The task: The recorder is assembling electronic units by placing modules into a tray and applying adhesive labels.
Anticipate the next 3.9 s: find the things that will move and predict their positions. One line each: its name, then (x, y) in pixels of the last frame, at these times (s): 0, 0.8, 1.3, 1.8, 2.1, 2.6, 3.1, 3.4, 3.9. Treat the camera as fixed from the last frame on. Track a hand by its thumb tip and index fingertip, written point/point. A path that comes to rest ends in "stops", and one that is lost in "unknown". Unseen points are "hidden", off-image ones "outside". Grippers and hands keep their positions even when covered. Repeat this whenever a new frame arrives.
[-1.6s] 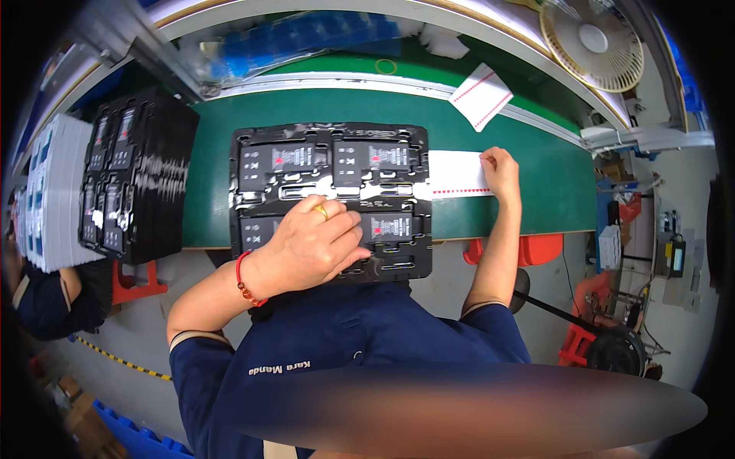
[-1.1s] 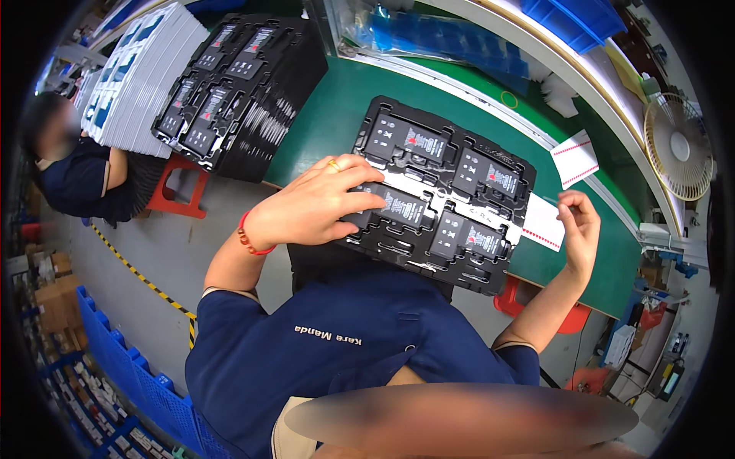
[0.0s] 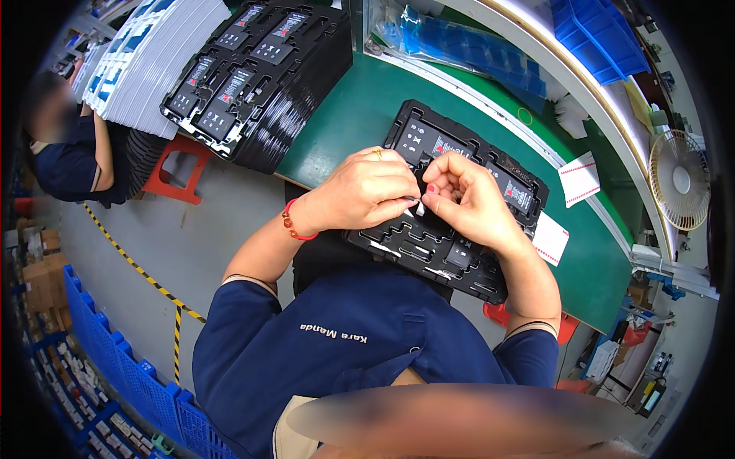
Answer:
black plastic battery tray: (448, 201) (448, 201) (447, 202) (446, 199) (445, 197) (327, 99) (236, 63) (241, 61) (243, 61)
black battery module: (404, 202) (409, 205) (409, 211) (406, 209) (411, 206) (277, 145) (226, 95) stops
left hand: (406, 204)/(410, 196) (403, 209)/(407, 200) (376, 208)/(370, 172) (368, 186)/(369, 156) (400, 174)/(405, 151) (225, 141)/(230, 119) (201, 113)/(196, 107) (204, 110)/(191, 100) (216, 110)/(176, 107)
right hand: (425, 199)/(426, 184) (423, 215)/(432, 211) (526, 215)/(543, 201) (530, 215)/(538, 211) (534, 213)/(538, 205) (534, 202)/(537, 192) (519, 204)/(533, 191) unknown

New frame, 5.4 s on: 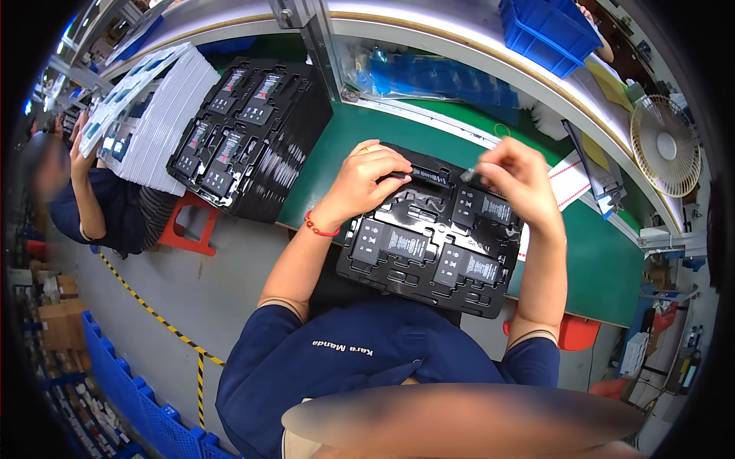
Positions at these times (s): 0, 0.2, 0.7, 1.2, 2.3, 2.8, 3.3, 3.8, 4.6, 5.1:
white label sheet with red tabs: (525, 241) (525, 241) (525, 241) (525, 241) (532, 246) (531, 246) (546, 248) stops
small red-tabbed adhesive label: (470, 174) (430, 172) (424, 161) (423, 159) hidden hidden hidden hidden hidden hidden
small red-tabbed adhesive label: hidden hidden hidden hidden hidden hidden hidden (433, 228) (408, 223) hidden
left hand: (405, 180)/(405, 171) (408, 176)/(409, 169) (410, 172)/(409, 168) (410, 172)/(411, 168) (394, 211)/(392, 190) (392, 208)/(392, 190) (356, 260)/(382, 235) (380, 245)/(386, 235) (391, 233)/(392, 228) (391, 235)/(392, 230)
right hand: (482, 169)/(486, 167) (435, 163)/(433, 147) (425, 167)/(420, 146) (429, 167)/(433, 153) (566, 242)/(564, 233) (561, 243)/(560, 239) (568, 247)/(570, 248) (445, 221)/(448, 217) (407, 231)/(403, 207) (410, 239)/(414, 239)

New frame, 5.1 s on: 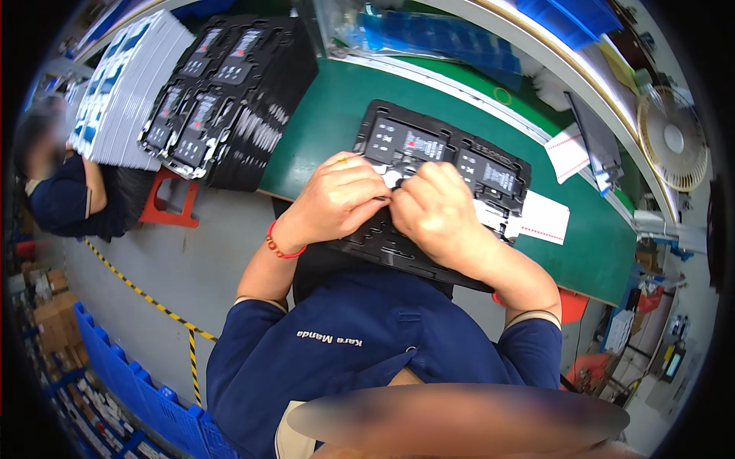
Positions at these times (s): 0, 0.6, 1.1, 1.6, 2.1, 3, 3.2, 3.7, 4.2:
white label sheet with red tabs: (542, 218) (542, 218) (537, 217) (540, 219) (533, 203) stops
black battery module: (385, 199) (382, 210) (389, 213) stops
left hand: (382, 202)/(383, 196) (371, 256)/(359, 216) (416, 216)/(415, 198) (448, 190)/(467, 175) (450, 193)/(472, 178) (481, 165)/(486, 161) stops
right hand: (403, 207)/(408, 206) (563, 202)/(563, 198) (561, 214)/(562, 210) (558, 230)/(560, 230) (553, 235)/(556, 235) (508, 158)/(510, 135) (499, 157)/(492, 126) (494, 160)/(485, 119) (503, 165)/(505, 142)

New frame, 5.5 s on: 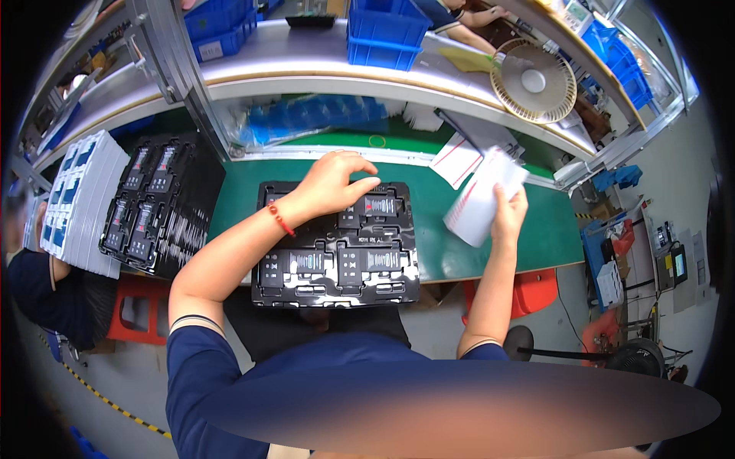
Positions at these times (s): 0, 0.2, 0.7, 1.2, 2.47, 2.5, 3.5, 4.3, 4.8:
white label sheet with red tabs: (485, 197) (453, 160) (400, 167) (393, 174) (404, 200) (404, 200) (409, 199) (415, 195) (461, 221)
left hand: (379, 185)/(373, 173) (397, 165)/(390, 141) (379, 165)/(382, 156) (382, 168)/(389, 162) (388, 177)/(388, 177) (387, 177)/(387, 177) (383, 171)/(383, 170) (375, 170)/(377, 172) (365, 155)/(365, 160)
right hand: (498, 187)/(502, 179) (488, 169)/(486, 151) (395, 173)/(407, 150) (390, 174)/(398, 149) (395, 191)/(404, 173) (397, 191)/(405, 173) (423, 200)/(433, 178) (463, 191)/(479, 189) (493, 215)/(503, 206)

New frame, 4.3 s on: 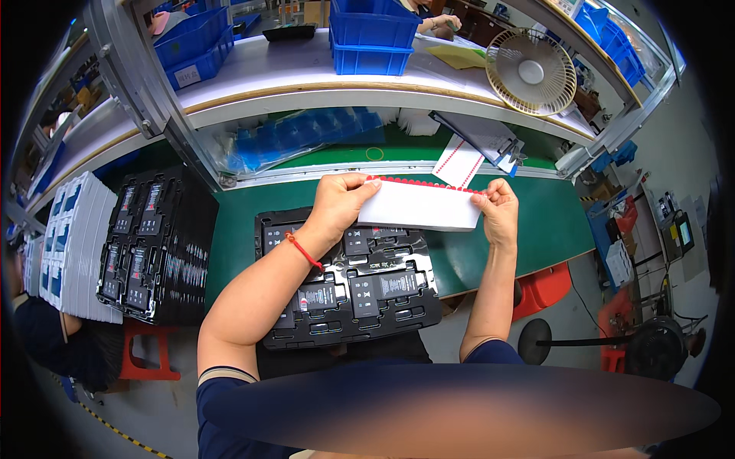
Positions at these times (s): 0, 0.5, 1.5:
white label sheet with red tabs: (420, 203) (469, 224) (471, 231)
left hand: (379, 183)/(380, 186) (367, 169)/(367, 174) (372, 252)/(375, 240)
right hand: (472, 195)/(488, 191) (502, 214)/(511, 204) (444, 217)/(445, 216)

